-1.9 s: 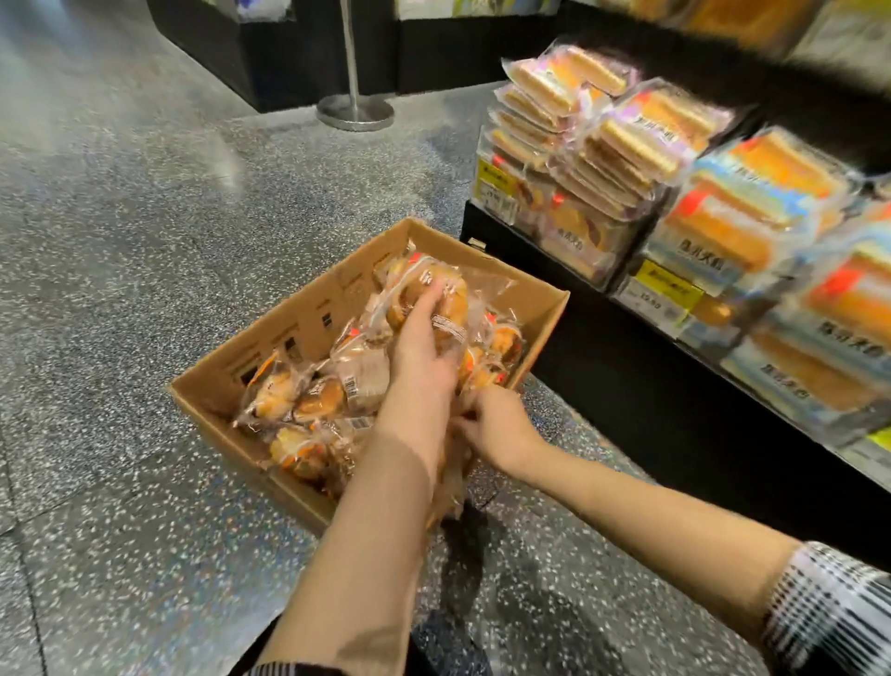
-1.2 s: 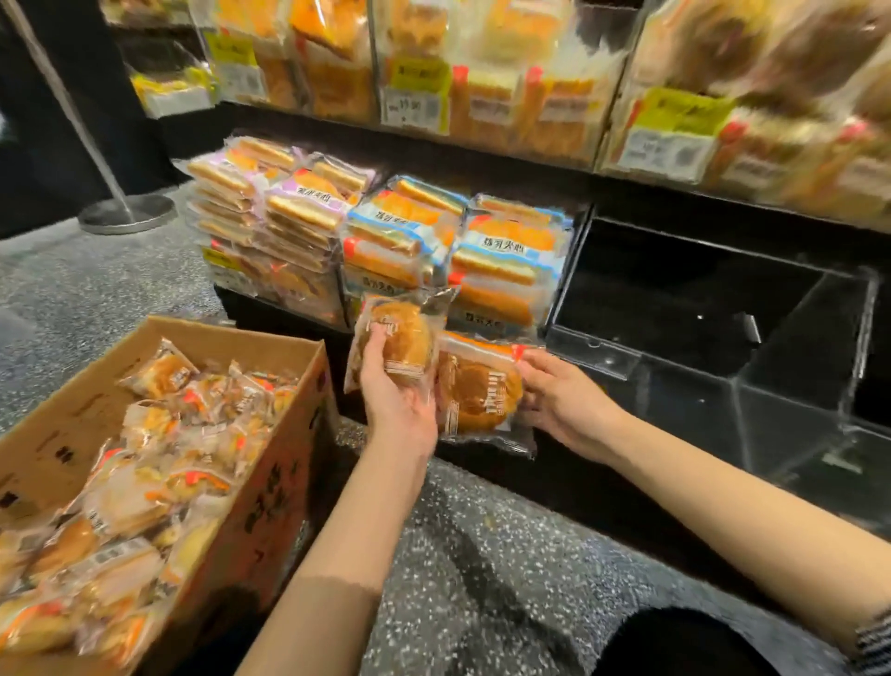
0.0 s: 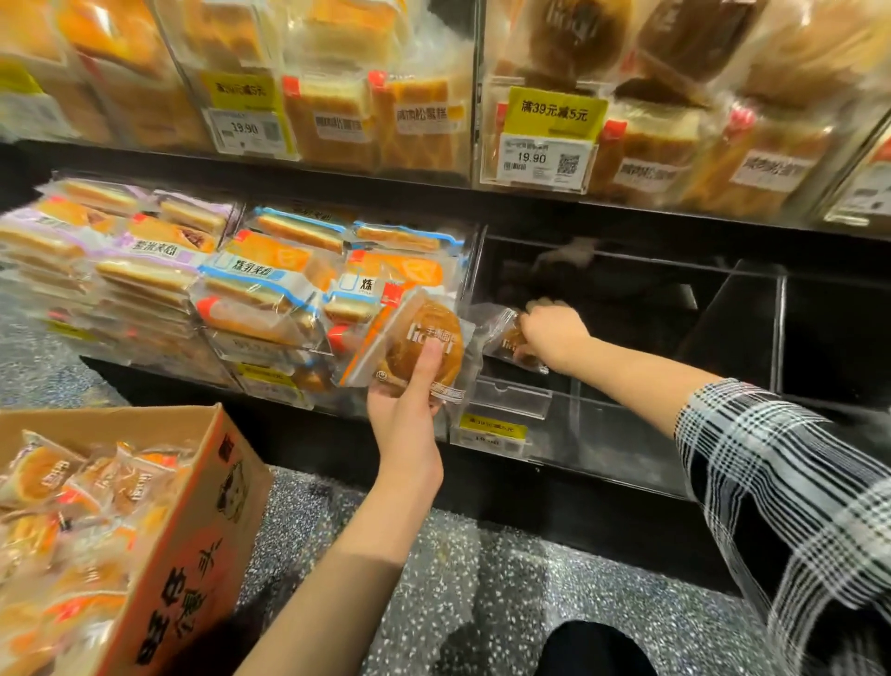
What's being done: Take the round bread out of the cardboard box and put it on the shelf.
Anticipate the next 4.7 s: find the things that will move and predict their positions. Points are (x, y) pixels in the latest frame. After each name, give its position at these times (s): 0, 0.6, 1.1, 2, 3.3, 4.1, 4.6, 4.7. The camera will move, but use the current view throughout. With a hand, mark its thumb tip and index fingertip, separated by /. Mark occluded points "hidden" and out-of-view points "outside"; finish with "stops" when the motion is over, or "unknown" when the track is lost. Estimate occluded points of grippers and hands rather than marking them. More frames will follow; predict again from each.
round bread in clear wrapper: (420, 342) (504, 349) (522, 351) (508, 349) hidden hidden hidden hidden
left hand: (439, 344)/(410, 337) (513, 367)/(497, 344) (496, 388)/(509, 375) (498, 383)/(508, 372) outside outside outside outside
right hand: (518, 347)/(528, 317) (541, 353)/(526, 332) (527, 355)/(546, 327) (517, 354)/(539, 346) (61, 657)/(80, 636) outside outside outside

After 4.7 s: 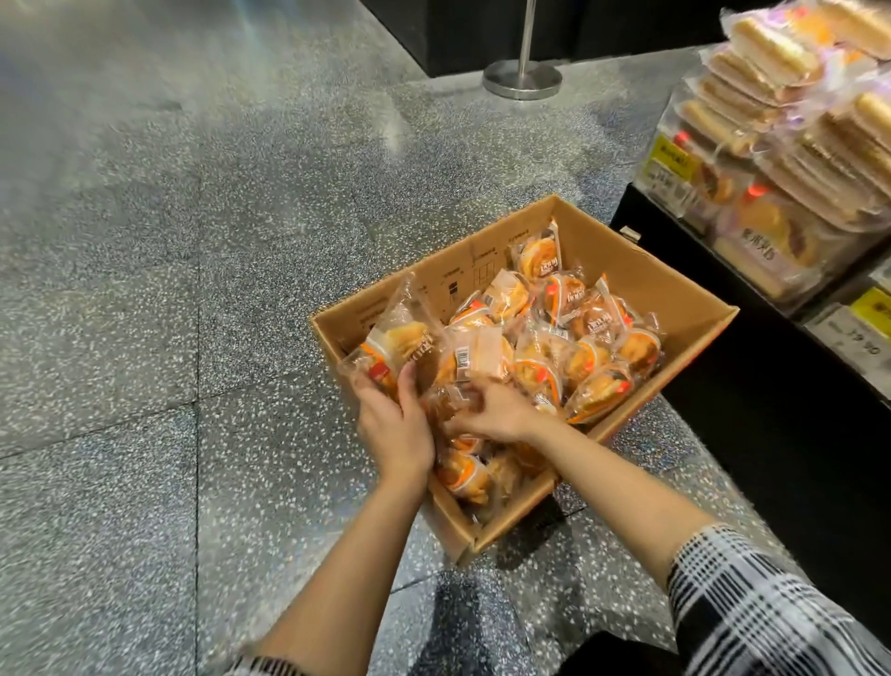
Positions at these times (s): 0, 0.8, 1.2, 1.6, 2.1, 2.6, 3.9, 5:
round bread in clear wrapper: (397, 348) (486, 351) (760, 339) outside outside outside outside outside
round bread in clear wrapper: (455, 408) (610, 391) outside hidden hidden outside outside outside
left hand: (401, 363)/(364, 366) (468, 348)/(455, 348) (887, 388)/(704, 333) outside outside outside outside outside
right hand: (446, 428)/(465, 382) (648, 413)/(611, 378) outside unknown

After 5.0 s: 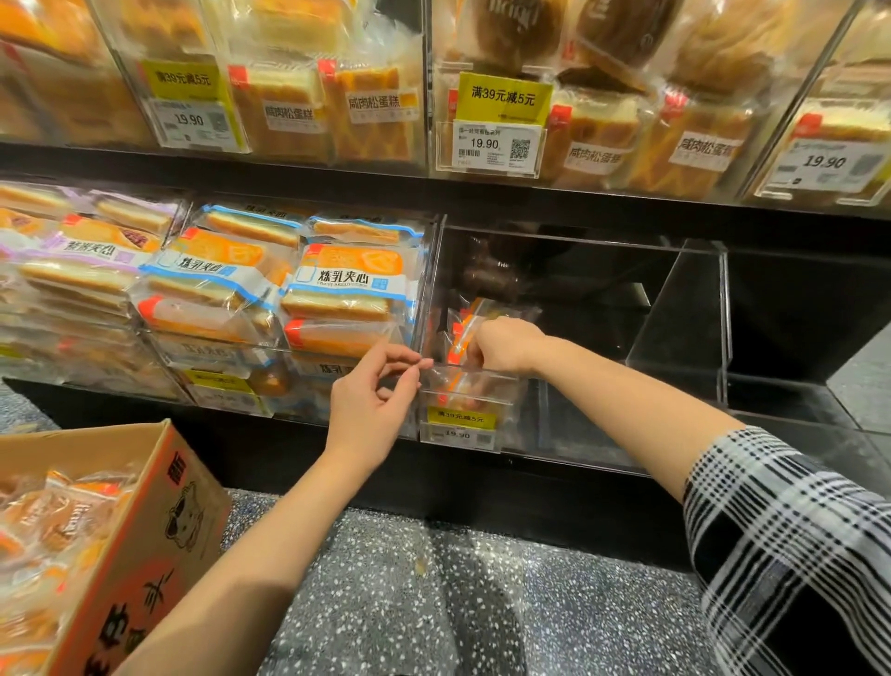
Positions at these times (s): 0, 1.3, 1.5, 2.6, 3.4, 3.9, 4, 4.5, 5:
round bread in clear wrapper: hidden hidden hidden outside outside (61, 644) (83, 634) (135, 538) (416, 399)
round bread in clear wrapper: hidden hidden hidden outside outside outside outside outside (317, 504)
left hand: (412, 369)/(422, 362) (240, 542)/(261, 532) (70, 656)/(100, 635) outside outside outside outside outside (260, 437)/(267, 440)
right hand: (470, 374)/(478, 370) (300, 399)/(298, 391) (149, 532)/(144, 529) outside outside (68, 648)/(86, 612) (85, 642)/(107, 603) (137, 554)/(171, 510) (429, 412)/(439, 366)

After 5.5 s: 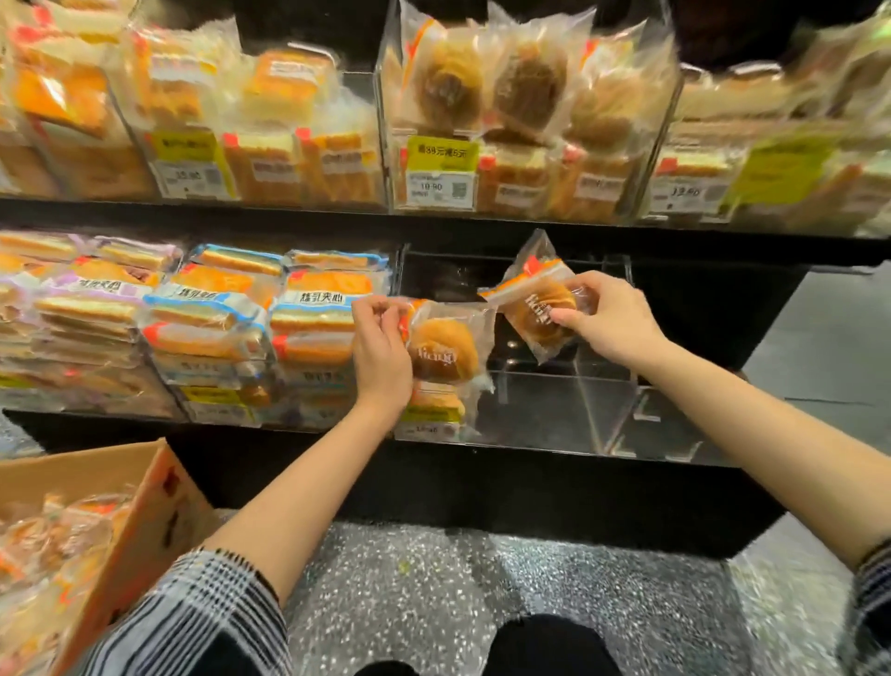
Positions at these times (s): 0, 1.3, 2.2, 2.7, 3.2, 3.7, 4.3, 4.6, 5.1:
round bread in clear wrapper: (543, 308) (516, 349) (532, 345) (509, 362) (514, 368) stops
left hand: (387, 308)/(392, 309) (427, 310)/(425, 311) (430, 330)/(435, 293) (428, 320)/(434, 301) (440, 331)/(446, 317) (295, 448)/(305, 444) outside outside outside
right hand: (548, 308)/(563, 284) (520, 341)/(538, 303) (538, 354)/(547, 327) (508, 367)/(513, 342) (513, 340)/(517, 310) (327, 368)/(332, 369) (35, 628)/(19, 632) (102, 620)/(57, 629) (58, 653)/(27, 650)

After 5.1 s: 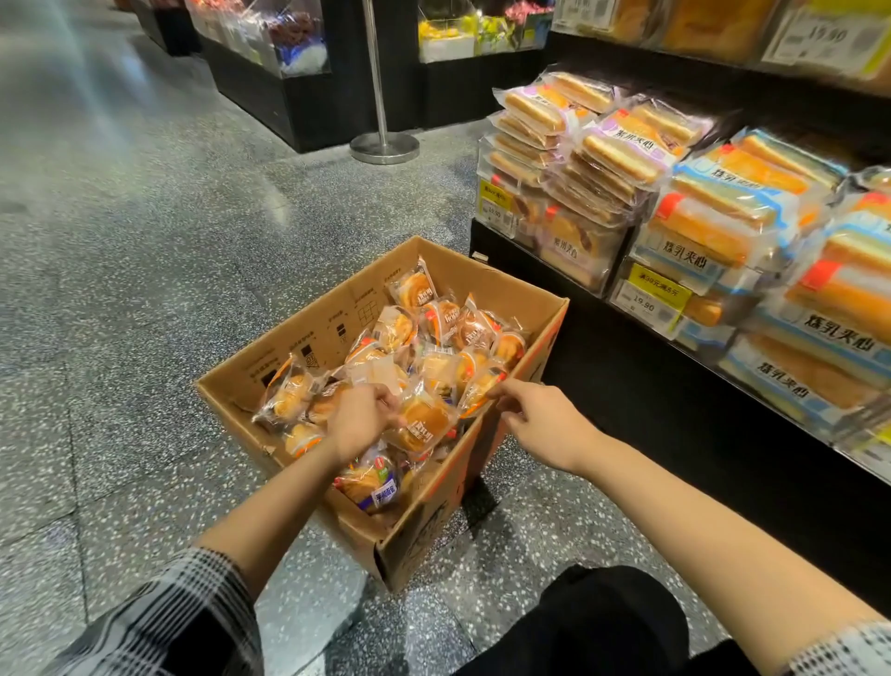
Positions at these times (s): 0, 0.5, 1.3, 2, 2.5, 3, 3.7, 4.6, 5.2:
round bread in clear wrapper: (420, 420) (436, 381) (465, 414) (550, 405) (575, 417) (769, 439) outside outside outside
round bread in clear wrapper: (482, 390) (482, 390) (479, 381) (477, 375) (474, 358) (609, 325) outside outside outside
left hand: (398, 420)/(397, 412) (402, 397)/(397, 385) (451, 384)/(455, 363) (482, 404)/(466, 374) (454, 372)/(439, 352) (566, 343)/(577, 329) outside outside outside
right hand: (508, 410)/(486, 393) (448, 415)/(478, 380) (473, 428)/(487, 363) (531, 413)/(554, 391) (551, 421)/(575, 402) (722, 419)/(749, 402) outside outside outside

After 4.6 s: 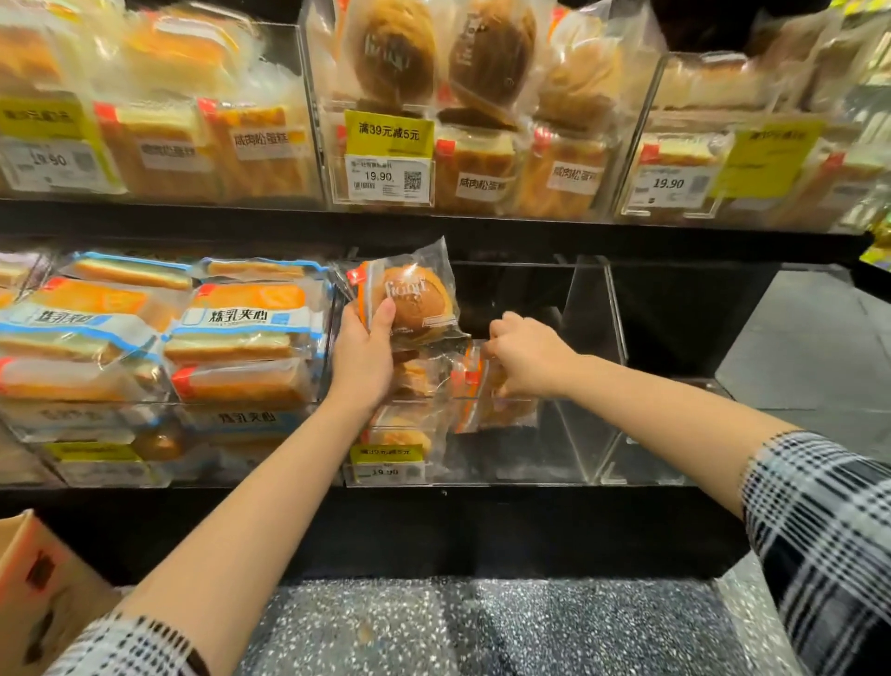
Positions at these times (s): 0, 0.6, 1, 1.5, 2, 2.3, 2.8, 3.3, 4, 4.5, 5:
round bread in clear wrapper: (490, 389) (487, 405) (490, 434) (490, 434) (490, 434) (490, 434) (490, 434) (490, 434) (490, 434) hidden hidden
round bread in clear wrapper: (414, 300) (424, 311) (440, 314) (511, 342) (492, 373) (488, 372) (490, 374) (487, 372) (431, 408) hidden hidden
left hand: (385, 294)/(374, 291) (404, 303)/(393, 302) (422, 309)/(409, 287) (459, 324)/(469, 336) (473, 322)/(449, 373) (475, 322)/(454, 373) (453, 377)/(453, 398) (450, 395)/(435, 395) (105, 655)/(144, 632) outside outside
right hand: (489, 396)/(485, 355) (485, 430)/(469, 361) (490, 262)/(493, 276) (485, 331)/(486, 315) (476, 396)/(490, 411) (479, 402)/(464, 399) (507, 395)/(499, 372) (499, 425)/(508, 401) (163, 485)/(167, 497) outside outside

